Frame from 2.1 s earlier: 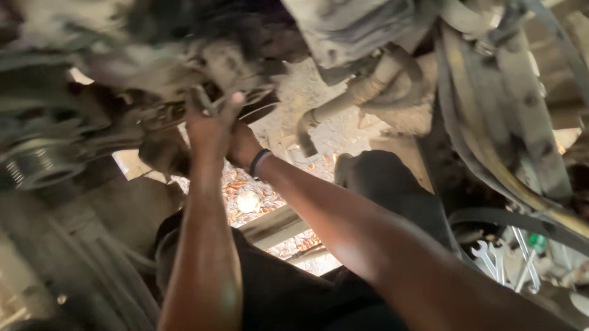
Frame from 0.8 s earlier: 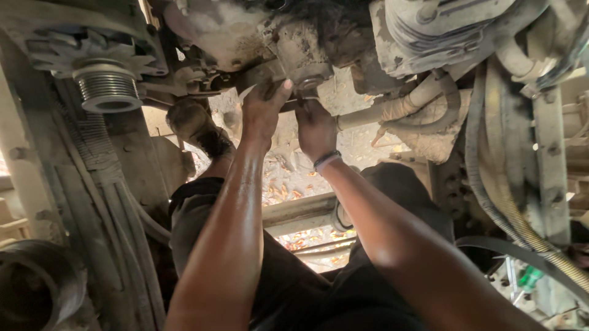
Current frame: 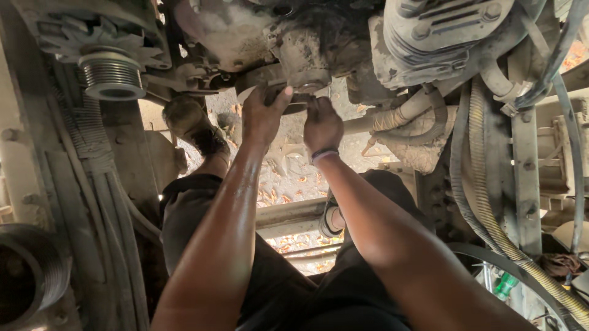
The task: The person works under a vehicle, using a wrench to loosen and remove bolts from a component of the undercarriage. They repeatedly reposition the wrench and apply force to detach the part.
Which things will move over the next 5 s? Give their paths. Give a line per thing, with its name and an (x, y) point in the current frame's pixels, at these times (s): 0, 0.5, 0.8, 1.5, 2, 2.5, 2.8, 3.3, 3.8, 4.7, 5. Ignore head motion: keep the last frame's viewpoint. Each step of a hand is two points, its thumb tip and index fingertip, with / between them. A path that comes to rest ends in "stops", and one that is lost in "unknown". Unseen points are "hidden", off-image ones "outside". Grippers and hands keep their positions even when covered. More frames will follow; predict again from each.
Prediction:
left hand: (291, 89)/(276, 82) (292, 86)/(263, 72) (292, 89)/(265, 73) (292, 91)/(264, 75) (290, 91)/(270, 77) (291, 91)/(269, 76) (291, 91)/(270, 76) (291, 90)/(269, 76) (292, 91)/(269, 75) (284, 83)/(276, 81) (287, 83)/(278, 81)
right hand: (308, 101)/(308, 102) (303, 98)/(303, 103) (307, 105)/(313, 111) (308, 101)/(310, 112) (295, 107)/(300, 104) (300, 104)/(301, 104) (300, 105)/(308, 110) (302, 100)/(302, 107) (300, 100)/(300, 113) (294, 104)/(298, 108) (295, 99)/(295, 102)

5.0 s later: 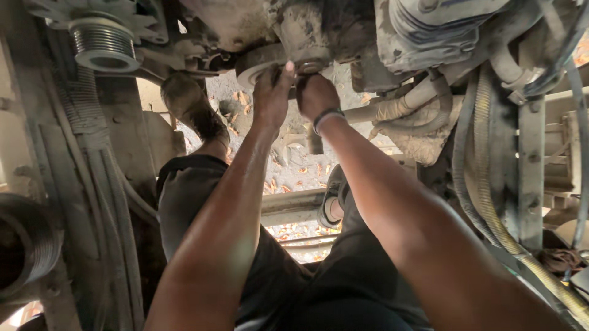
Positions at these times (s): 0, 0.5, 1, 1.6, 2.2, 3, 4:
flat metal hand tool: hidden hidden hidden (336, 80) (335, 82) (333, 84) (328, 103)
left hand: (289, 65)/(280, 64) (287, 64)/(267, 58) (287, 77)/(278, 64) (312, 54)/(306, 45) (312, 53)/(302, 42) (323, 67)/(306, 41) (329, 69)/(311, 42)
right hand: (297, 83)/(297, 87) (336, 99)/(328, 113) (313, 94)/(310, 95) (340, 88)/(332, 90) (338, 93)/(340, 88) (329, 93)/(329, 91) (322, 108)/(319, 111)

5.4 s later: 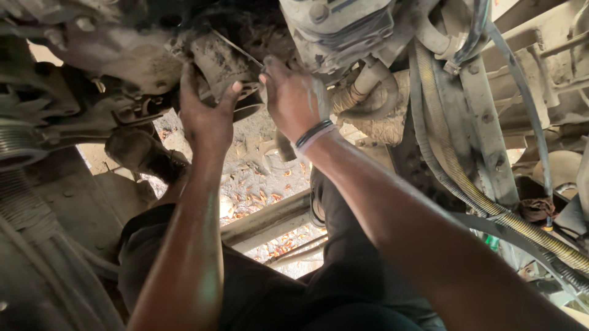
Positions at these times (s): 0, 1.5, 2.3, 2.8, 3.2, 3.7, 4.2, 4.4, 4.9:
flat metal hand tool: (239, 51) (243, 63) (251, 64) (256, 82) (232, 41) (221, 40) (229, 62) (235, 53) (229, 41)
left hand: (240, 85)/(187, 63) (241, 89)/(189, 76) (238, 91)/(190, 75) (237, 92)/(190, 76) (239, 91)/(193, 75) (234, 93)/(193, 75) (237, 92)/(184, 75) stops
right hand: (264, 72)/(269, 60) (270, 80)/(276, 80) (267, 75)/(276, 94) (278, 86)/(288, 98) (270, 63)/(271, 58) (251, 61)/(256, 61) (264, 82)/(266, 83) (265, 81)/(266, 78) (263, 66)/(266, 60)

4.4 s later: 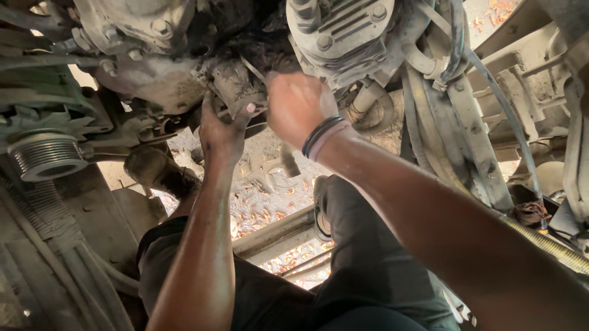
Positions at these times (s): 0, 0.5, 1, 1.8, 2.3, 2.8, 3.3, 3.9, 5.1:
flat metal hand tool: (254, 71) (251, 61) hidden hidden (253, 77) (251, 74) (242, 72) (232, 69) (219, 73)
left hand: (254, 106)/(208, 90) (253, 104)/(208, 87) (252, 104)/(216, 84) (253, 106)/(215, 88) (253, 107)/(222, 87) (253, 109)/(196, 94) (259, 114)/(210, 87) (261, 121)/(242, 94) (268, 122)/(256, 109)
right hand: (280, 95)/(280, 92) (279, 82)/(281, 77) (269, 57)/(270, 54) (240, 49)/(243, 46) (277, 96)/(282, 98) (278, 99)/(277, 97) (270, 100)/(274, 90) (252, 62)/(259, 65) (240, 61)/(249, 66)

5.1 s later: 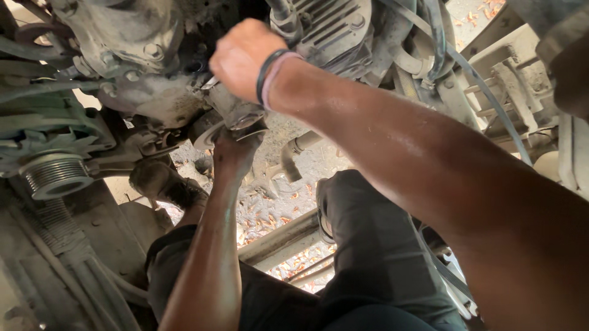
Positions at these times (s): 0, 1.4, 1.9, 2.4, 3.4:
flat metal hand tool: (211, 83) (234, 86) (247, 160) (237, 87) hidden
left hand: (262, 126)/(250, 115) (270, 145)/(271, 137) (243, 135)/(248, 140) (211, 100)/(209, 109) (261, 74)/(243, 67)
right hand: (230, 70)/(240, 74) (265, 108)/(266, 105) (251, 150)/(244, 128) (279, 1)/(296, 3) outside

